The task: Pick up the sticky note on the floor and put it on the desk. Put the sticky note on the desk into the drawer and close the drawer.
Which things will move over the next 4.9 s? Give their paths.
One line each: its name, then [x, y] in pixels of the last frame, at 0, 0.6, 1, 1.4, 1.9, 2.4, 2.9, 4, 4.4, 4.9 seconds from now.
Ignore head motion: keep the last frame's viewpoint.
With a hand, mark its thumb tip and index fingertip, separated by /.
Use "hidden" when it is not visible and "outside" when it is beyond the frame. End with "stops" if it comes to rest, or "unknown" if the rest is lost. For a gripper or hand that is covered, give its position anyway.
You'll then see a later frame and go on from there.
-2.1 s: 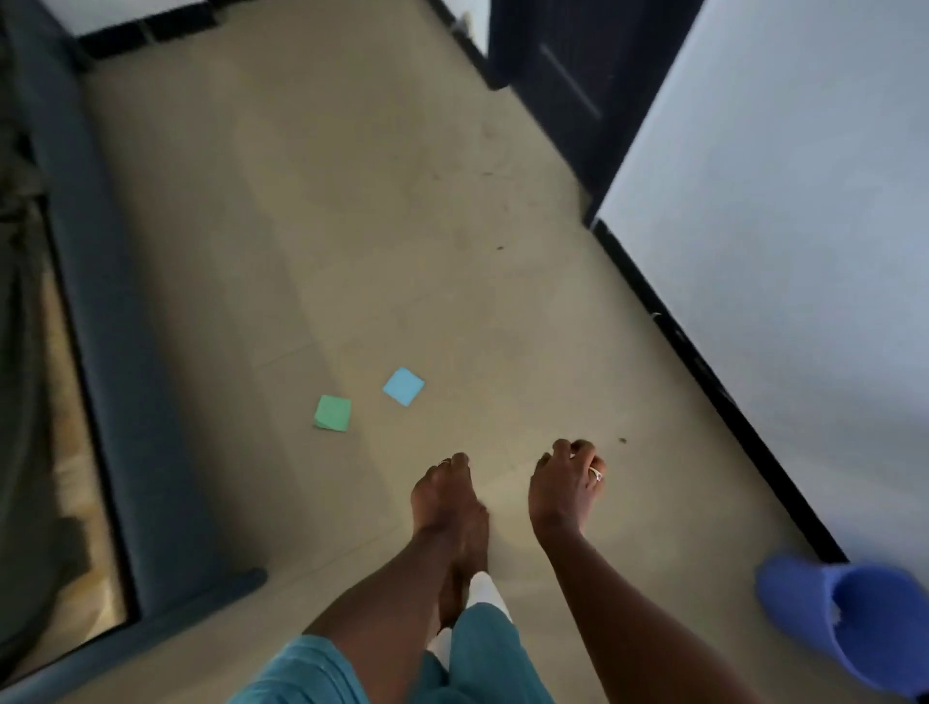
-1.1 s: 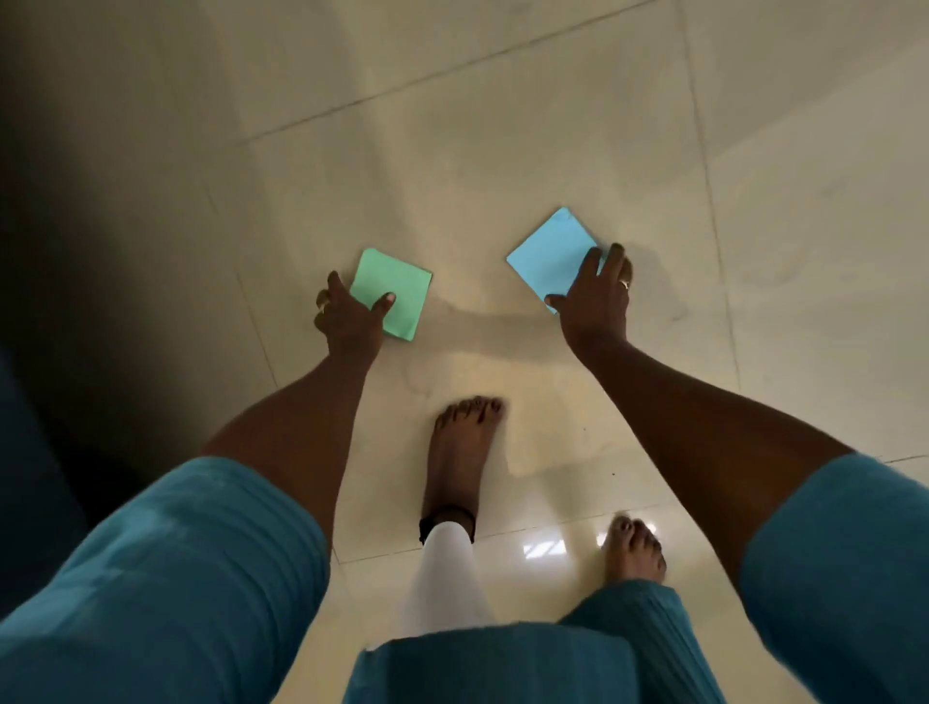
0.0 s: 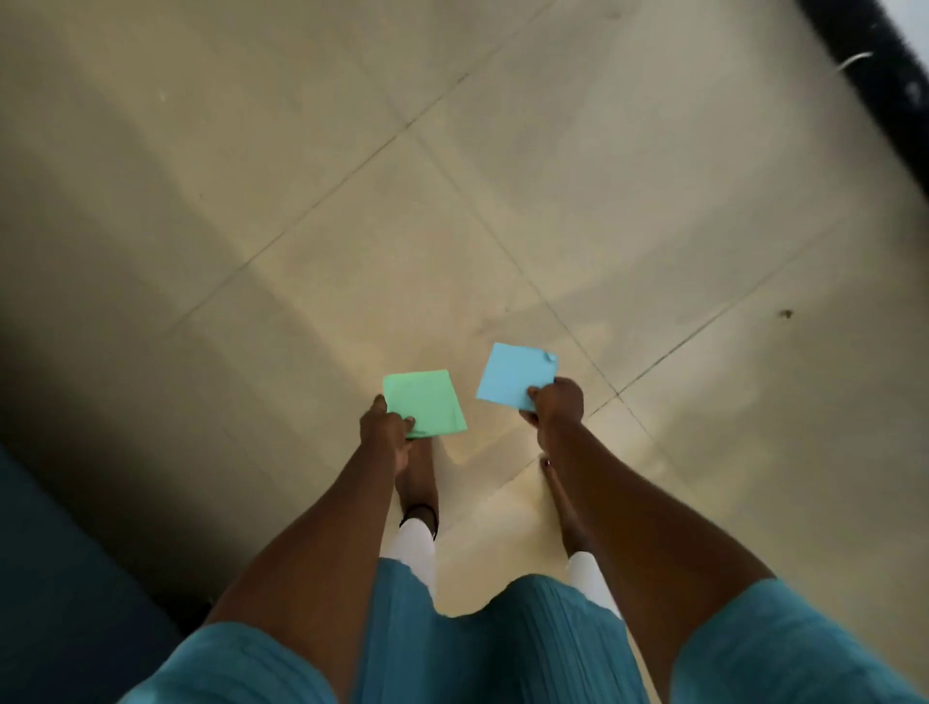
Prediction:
green sticky note pad: [424, 402] [822, 432] outside hidden hidden hidden hidden hidden hidden hidden
blue sticky note pad with curled corner: [517, 376] outside hidden hidden hidden hidden hidden hidden hidden hidden
left hand: [412, 430]/[411, 399] [780, 461]/[788, 387] unknown
right hand: [528, 395]/[531, 383] outside unknown

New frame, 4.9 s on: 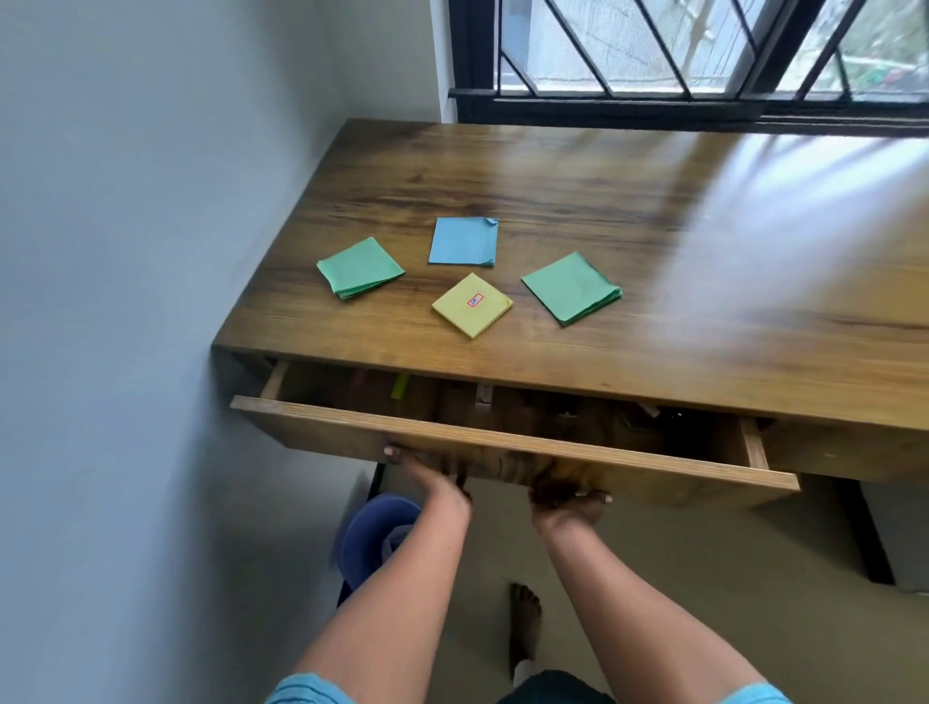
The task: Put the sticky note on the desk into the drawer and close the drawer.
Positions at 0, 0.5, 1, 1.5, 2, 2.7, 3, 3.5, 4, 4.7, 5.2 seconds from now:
green sticky note pad: [360, 267] [360, 267] [360, 267] [360, 267] [360, 267] [360, 267] [360, 267] [360, 267] [368, 271] [347, 392] [337, 529]
yellow sticky note pad: [472, 305] [472, 305] [472, 305] [472, 305] [472, 305] [472, 305] [472, 305] [472, 305] [470, 316] [453, 429] [416, 545]
wooden desk drawer: [505, 460] [493, 512] [480, 643] outside outside [483, 581] stops
left hand: [385, 452]/[397, 425] [434, 449]/[441, 425] [430, 578]/[434, 568] [413, 663]/[425, 646] outside outside [313, 580]/[316, 574] [311, 278]/[305, 283] [356, 281]/[319, 251] [319, 410]/[296, 367] [301, 515]/[301, 476]
right hand: [606, 482]/[575, 454] [569, 512]/[618, 472] [520, 642]/[537, 629] outside outside outside [514, 571]/[520, 564] [466, 326]/[489, 317] [455, 322]/[497, 297] [460, 429]/[474, 419] [421, 551]/[444, 533]

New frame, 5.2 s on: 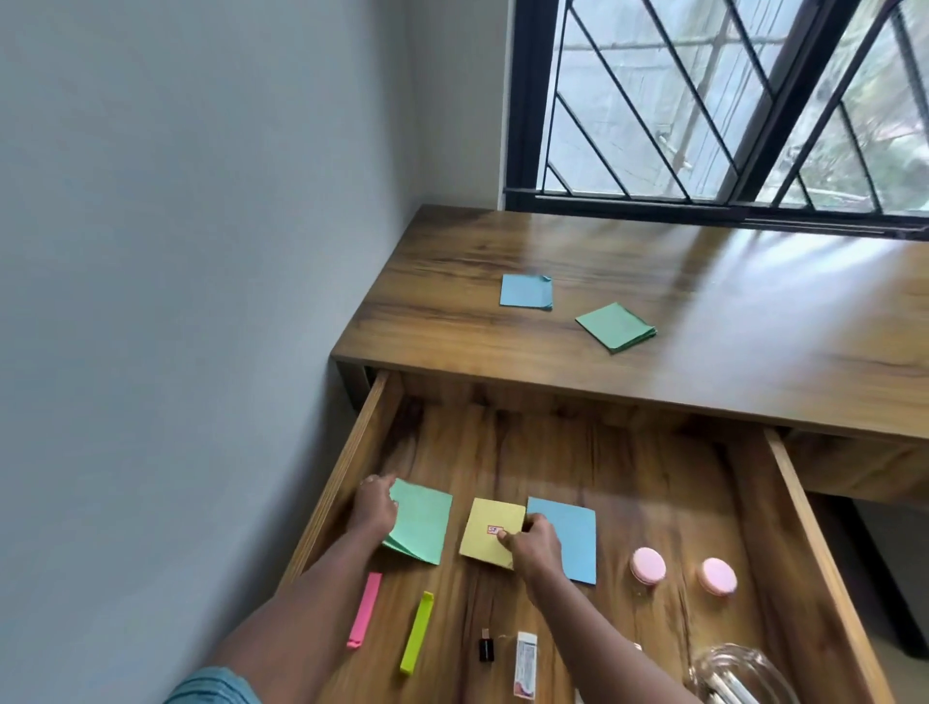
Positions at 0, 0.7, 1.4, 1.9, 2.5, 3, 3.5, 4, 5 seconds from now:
blue sticky note pad with curled corner: [527, 292] [527, 292] [527, 292] [527, 292] [526, 290] [503, 313] [446, 418] [438, 432] [438, 445]
green sticky note pad: [615, 327] [615, 327] [615, 327] [615, 327] [609, 332] [597, 363] [547, 452] [519, 449] [530, 470]
left hand: [392, 501]/[389, 471] [429, 503]/[405, 470] [437, 448]/[424, 429] [481, 306]/[480, 315] [530, 300]/[491, 284] [489, 337]/[481, 336] [421, 440]/[423, 443] [410, 445]/[406, 445] [391, 507]/[383, 497]
right hand: [500, 533]/[516, 523] [511, 535]/[529, 526] [526, 489]/[534, 478] [609, 340]/[628, 336] [593, 340]/[657, 331] [609, 368]/[634, 361] [566, 459]/[577, 452] [536, 460]/[549, 459] [611, 568]/[606, 563]

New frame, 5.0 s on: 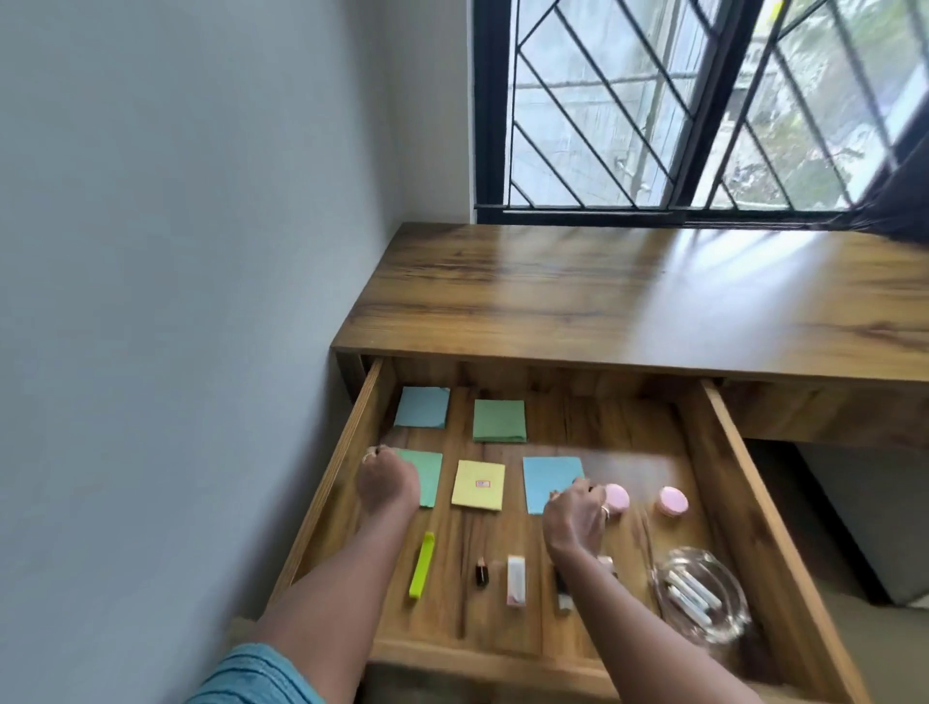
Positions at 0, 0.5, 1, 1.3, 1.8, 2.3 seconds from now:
wooden desk drawer: [515, 668] outside [546, 641] [542, 548] [535, 432] [533, 385]
left hand: [392, 460]/[385, 456] [378, 634]/[365, 629] [402, 581]/[397, 581] [418, 503]/[424, 508] [434, 386]/[444, 403] [456, 324]/[454, 359]
right hand: [579, 488]/[576, 489] [695, 672]/outside [667, 627]/[685, 639] [633, 520]/[648, 538] [622, 424]/[628, 429] [623, 352]/[626, 369]

